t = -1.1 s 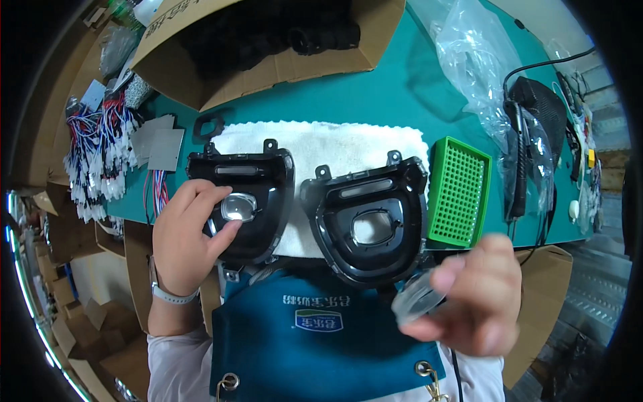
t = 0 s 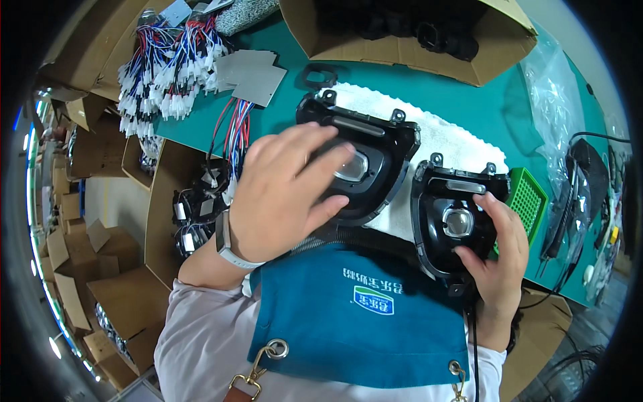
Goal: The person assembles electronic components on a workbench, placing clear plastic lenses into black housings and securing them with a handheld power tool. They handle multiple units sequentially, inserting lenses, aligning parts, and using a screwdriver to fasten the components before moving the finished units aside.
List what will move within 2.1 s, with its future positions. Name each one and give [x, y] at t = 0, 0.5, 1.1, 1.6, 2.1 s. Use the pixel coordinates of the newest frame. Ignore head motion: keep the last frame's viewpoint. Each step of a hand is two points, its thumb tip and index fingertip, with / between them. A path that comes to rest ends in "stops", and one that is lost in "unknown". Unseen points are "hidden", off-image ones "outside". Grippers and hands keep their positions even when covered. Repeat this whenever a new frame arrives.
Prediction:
left hand: [335, 197]/[342, 150] [332, 215]/[328, 174] [338, 229]/[342, 179] [377, 77]/[386, 45] [381, 45]/[378, 25]
right hand: [460, 245]/[488, 196] [514, 271]/[548, 241] [498, 280]/[531, 248] [489, 283]/[519, 255] [495, 292]/[519, 272]

